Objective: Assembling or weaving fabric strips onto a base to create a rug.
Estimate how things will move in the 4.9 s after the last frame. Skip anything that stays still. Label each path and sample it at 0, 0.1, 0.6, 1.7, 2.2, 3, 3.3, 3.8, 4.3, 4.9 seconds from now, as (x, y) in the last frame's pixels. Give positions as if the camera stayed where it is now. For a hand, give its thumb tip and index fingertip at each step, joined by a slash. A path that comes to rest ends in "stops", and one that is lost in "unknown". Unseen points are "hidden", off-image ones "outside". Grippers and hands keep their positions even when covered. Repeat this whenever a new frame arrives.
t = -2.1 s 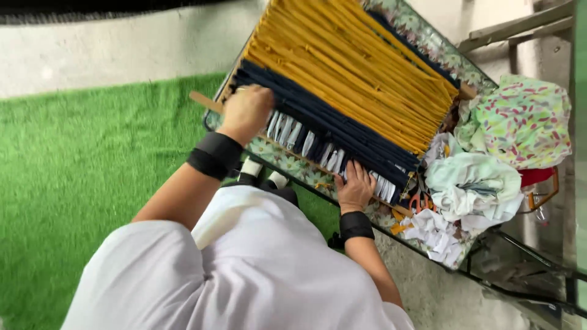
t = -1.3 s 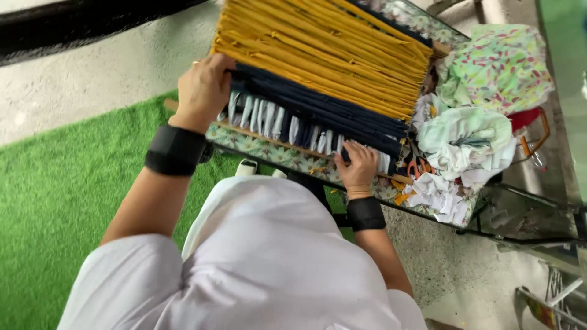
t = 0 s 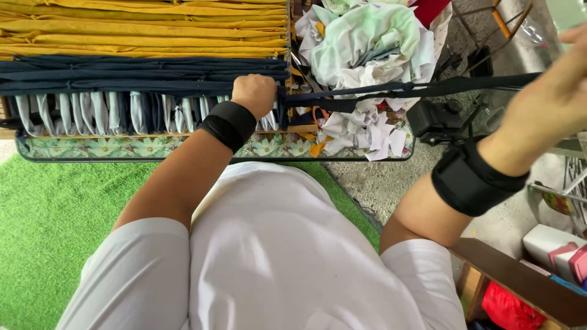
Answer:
long navy fabric strip: (422, 89) (408, 90) (353, 96) (339, 91) (160, 107) (117, 92) (121, 93) (74, 73) (360, 110) (299, 101)
left hand: (266, 97)/(269, 97) (265, 93)/(264, 95) (266, 104)/(260, 98) (252, 100)/(250, 89) (49, 106)/(52, 99) outside outside outside/(17, 56) (251, 97)/(256, 100) (263, 105)/(262, 108)
right hand: (581, 33)/(559, 39) (505, 39)/(518, 31) (278, 100)/(278, 96) (264, 99)/(268, 96) (263, 103)/(267, 100) (262, 96)/(259, 92) (264, 97)/(258, 92) (170, 81)/(180, 32) (478, 71)/(472, 73) (307, 98)/(308, 93)

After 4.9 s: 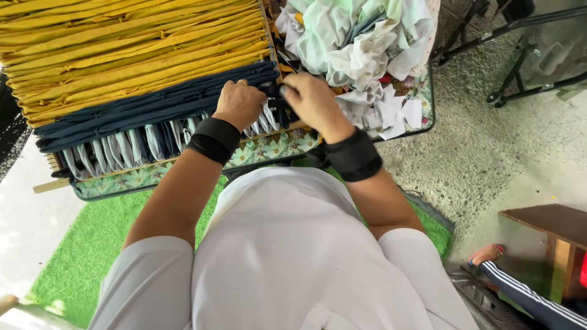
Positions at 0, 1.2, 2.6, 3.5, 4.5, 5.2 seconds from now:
long navy fabric strip: (280, 93) (305, 108) (140, 126) (352, 81) (297, 105) (292, 105)
left hand: (257, 103)/(258, 106) (244, 109)/(239, 100) outside/(6, 162) (235, 111)/(248, 112) (232, 104)/(231, 102) (235, 108)/(235, 105)
right hand: (286, 87)/(287, 81) (244, 106)/(248, 103) (244, 99)/(249, 99) (420, 29)/(407, 49) (248, 93)/(248, 90) (248, 105)/(245, 102)

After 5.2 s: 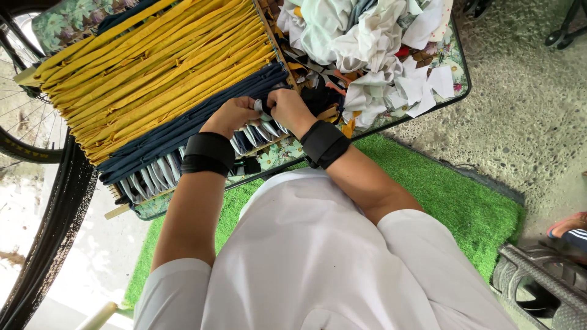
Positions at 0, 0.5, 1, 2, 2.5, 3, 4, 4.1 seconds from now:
long navy fabric strip: (316, 97) (316, 97) (218, 126) (154, 162) (337, 86) (337, 89) (339, 92) (341, 95)
left hand: (261, 112)/(260, 109) (263, 114)/(259, 105) (154, 144)/(158, 146) (97, 173)/(115, 158) (268, 99)/(279, 97) (289, 104)/(278, 104) (282, 109)/(282, 103) (278, 106)/(275, 100)
right hand: (272, 107)/(269, 105) (263, 104)/(267, 103) (286, 100)/(287, 97) (215, 113)/(212, 91) outside/(421, 8) (355, 28)/(351, 27) (281, 101)/(286, 100) (283, 102)/(291, 98)

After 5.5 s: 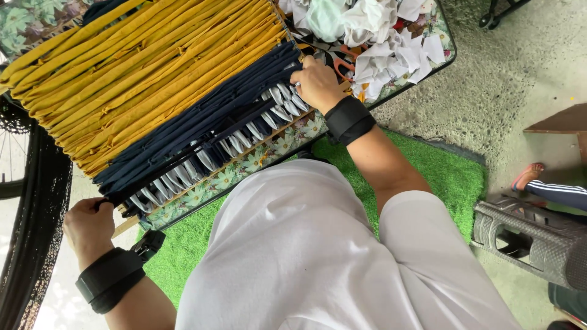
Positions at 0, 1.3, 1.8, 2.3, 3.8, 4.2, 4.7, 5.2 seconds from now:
long navy fabric strip: (197, 147) (294, 15) (390, 40) (322, 67) (181, 160) (181, 161) (172, 97) (393, 17)
left hand: (106, 203)/(104, 201) (259, 60)/(250, 48) (274, 91)/(272, 94) (279, 96)/(271, 97) (92, 226)/(90, 226) (94, 222)/(91, 222) (142, 97)/(139, 87) (263, 93)/(271, 94)
right hand: (298, 85)/(293, 83) (311, 19)/outside outside (318, 67)/(316, 62) (263, 92)/(270, 90) (274, 93)/(276, 97) (166, 149)/(137, 94) outside

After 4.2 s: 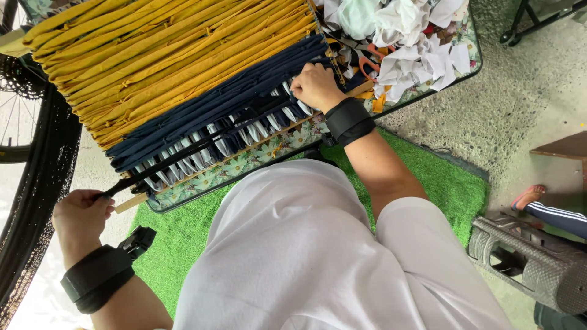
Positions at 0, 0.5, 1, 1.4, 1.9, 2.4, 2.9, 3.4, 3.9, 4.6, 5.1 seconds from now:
long navy fabric strip: (197, 147) (229, 89) (448, 40) (362, 78) (307, 85) (299, 80) (247, 124) (244, 89) (265, 88) (217, 114) (197, 134)
left hand: (106, 197)/(103, 197) (198, 84)/(202, 75) (290, 91)/(297, 93) (294, 84)/(283, 83) (300, 94)/(294, 92) (299, 85)/(296, 75) (194, 148)/(197, 147) (190, 79)/(191, 71) (209, 79)/(217, 73) (142, 118)/(150, 109) (99, 173)/(107, 164)
right hand: (298, 92)/(300, 96) (217, 139)/(199, 82) outside (362, 44)/(363, 38) (303, 86)/(302, 85) (301, 76)/(304, 75) (294, 84)/(300, 85) (298, 92)/(299, 82) (331, 110)/(332, 102) (282, 85)/(292, 86) (291, 82)/(300, 84)

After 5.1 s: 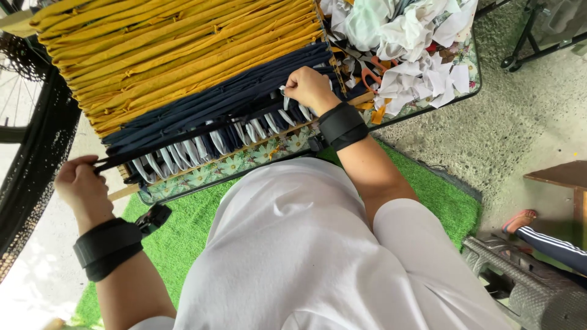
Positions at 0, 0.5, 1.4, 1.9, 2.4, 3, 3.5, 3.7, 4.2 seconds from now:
long navy fabric strip: (188, 135) (202, 145) (207, 132) (198, 113) (412, 49) (339, 91) (291, 88) (295, 96) (196, 130)
left hand: (86, 166)/(94, 158) (121, 189)/(130, 183) (125, 176)/(126, 179) (175, 119)/(169, 107) (289, 92)/(294, 90) (296, 86)/(288, 88) (298, 92)/(294, 79) (288, 93)/(290, 88) (96, 168)/(104, 169)
right hand: (284, 92)/(293, 95) (281, 87)/(289, 89) (290, 82)/(289, 83) (212, 102)/(206, 63) outside (320, 73)/(319, 70) (298, 92)/(303, 88) (302, 86)/(308, 82) (287, 85)/(298, 85)

